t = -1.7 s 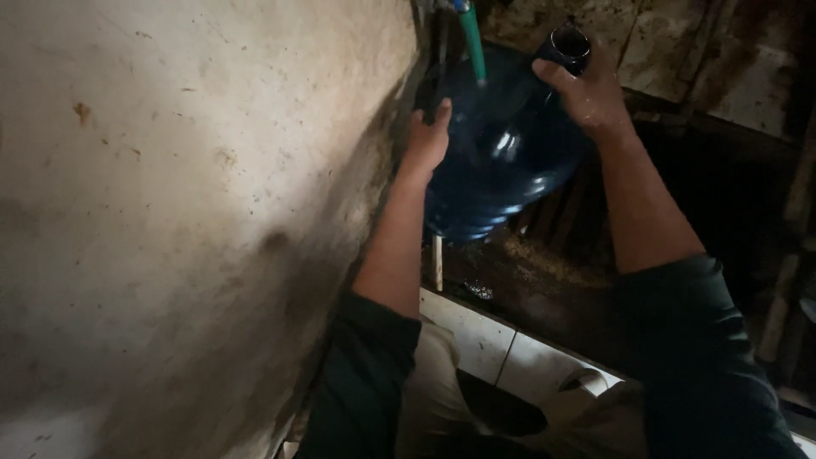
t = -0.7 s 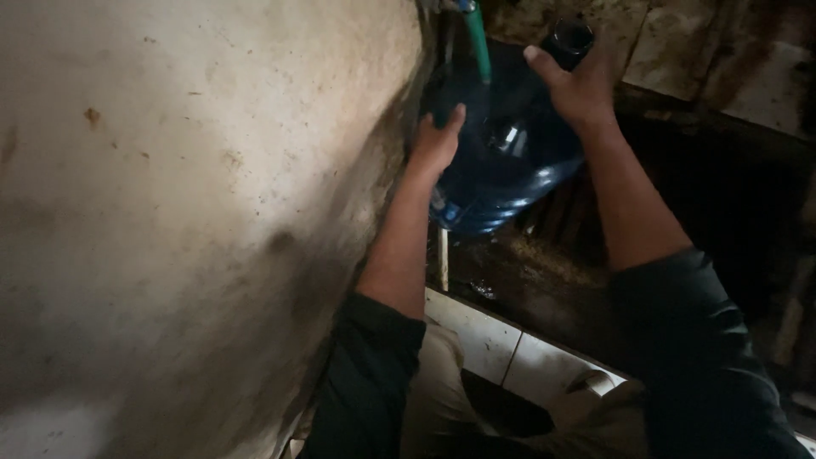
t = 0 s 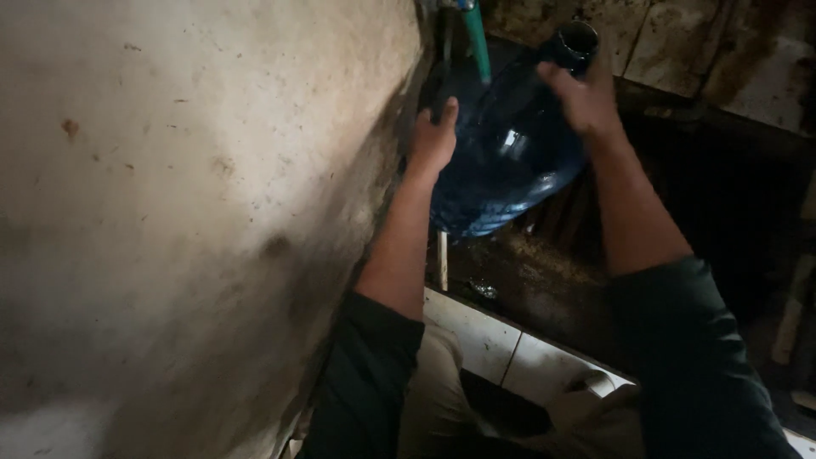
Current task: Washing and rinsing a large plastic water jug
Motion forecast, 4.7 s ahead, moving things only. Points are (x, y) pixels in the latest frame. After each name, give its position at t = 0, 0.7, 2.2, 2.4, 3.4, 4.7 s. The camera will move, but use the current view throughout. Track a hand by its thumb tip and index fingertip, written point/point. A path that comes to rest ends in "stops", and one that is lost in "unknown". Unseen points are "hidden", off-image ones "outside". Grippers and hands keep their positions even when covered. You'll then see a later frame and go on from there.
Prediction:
large blue plastic water jug: (507, 138) (514, 147) (597, 173) (594, 171) (484, 173) (494, 145)
left hand: (452, 104)/(440, 111) (455, 111)/(455, 124) (470, 133)/(459, 139) (480, 123)/(465, 115) (520, 189)/(515, 132) (439, 108)/(421, 122)
right hand: (544, 64)/(560, 39) (557, 78)/(567, 62) outside/(782, 178) (805, 216)/(781, 187) (528, 262)/(547, 240) (568, 115)/(585, 112)

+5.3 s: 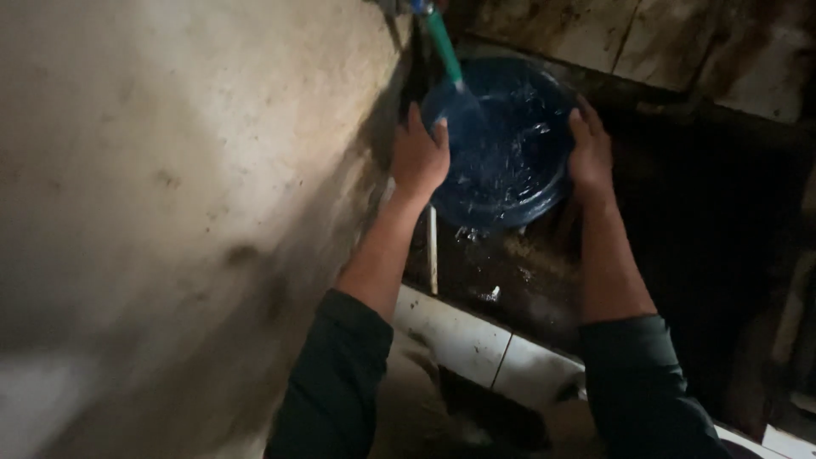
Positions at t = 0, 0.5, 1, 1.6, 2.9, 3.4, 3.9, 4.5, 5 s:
large blue plastic water jug: (500, 143) (484, 156) (498, 155) (499, 148) (502, 156) (496, 154) stops
left hand: (443, 120)/(415, 113) (563, 165)/(560, 118) (484, 153)/(454, 112) (534, 219)/(541, 173) (507, 132)/(474, 77) (531, 233)/(539, 181) (539, 132)/(520, 86) (486, 171)/(464, 120) (567, 196)/(570, 147)
right hand: (575, 111)/(578, 96) (579, 138)/(568, 114) (584, 132)/(578, 114) (590, 128)/(579, 110) (589, 133)/(580, 115) (588, 136)/(578, 117) stops

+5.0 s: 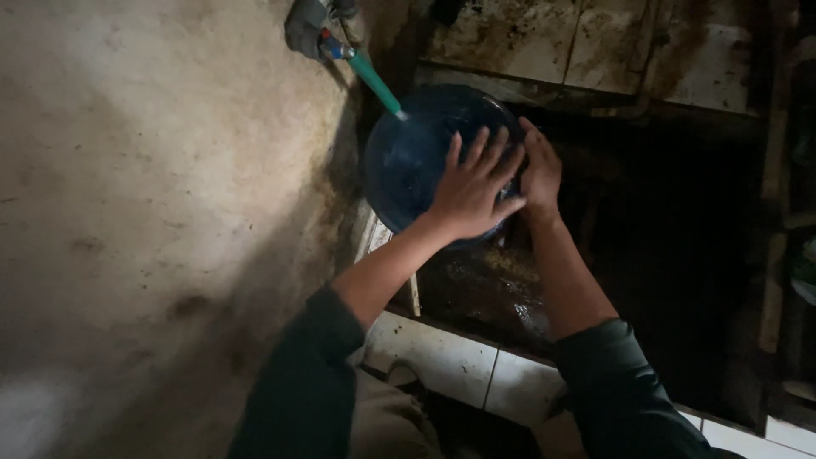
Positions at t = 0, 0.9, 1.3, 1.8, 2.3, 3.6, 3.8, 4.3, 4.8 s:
large blue plastic water jug: (445, 166) (454, 185) (474, 207) (473, 177) (464, 179) (443, 190) (446, 184) (444, 193) (478, 179)
small red and blue tap handle: (329, 43) (329, 43) (329, 43) (329, 43) (329, 43) (248, 18) (252, 20) (269, 27) (270, 33)
left hand: (521, 196)/(518, 148) (362, 168)/(379, 184) (393, 167)/(410, 179) (397, 175)/(390, 161) (401, 170)/(394, 180) (435, 198)/(390, 157) (435, 198)/(389, 157) (439, 201)/(393, 161) (486, 208)/(441, 155)
right hand: (529, 135)/(518, 120) (526, 158)/(512, 163) (544, 150)/(514, 166) (571, 154)/(565, 164) (545, 161)/(539, 177) (316, 48)/(308, 7) (307, 36)/(296, 2) (310, 46)/(314, 4) (520, 138)/(573, 117)

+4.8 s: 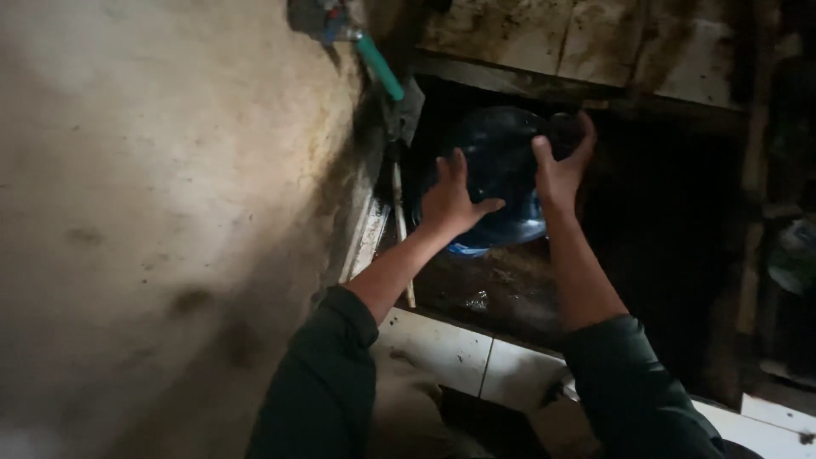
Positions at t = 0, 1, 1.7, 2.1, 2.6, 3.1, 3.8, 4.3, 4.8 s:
large blue plastic water jug: (495, 176) (567, 184) (602, 140) (602, 131) (602, 130) (586, 144) (577, 137) (577, 122) (586, 110)
left hand: (503, 205)/(458, 152) (434, 166)/(410, 168) (460, 117)/(451, 122) (459, 93)/(416, 87) (457, 92)/(423, 84) (445, 118)/(435, 115) (449, 118)/(441, 117) (457, 105)/(431, 98) (465, 89)/(431, 88)
right hand: (539, 137)/(589, 118) (780, 185)/(738, 167) outside unknown

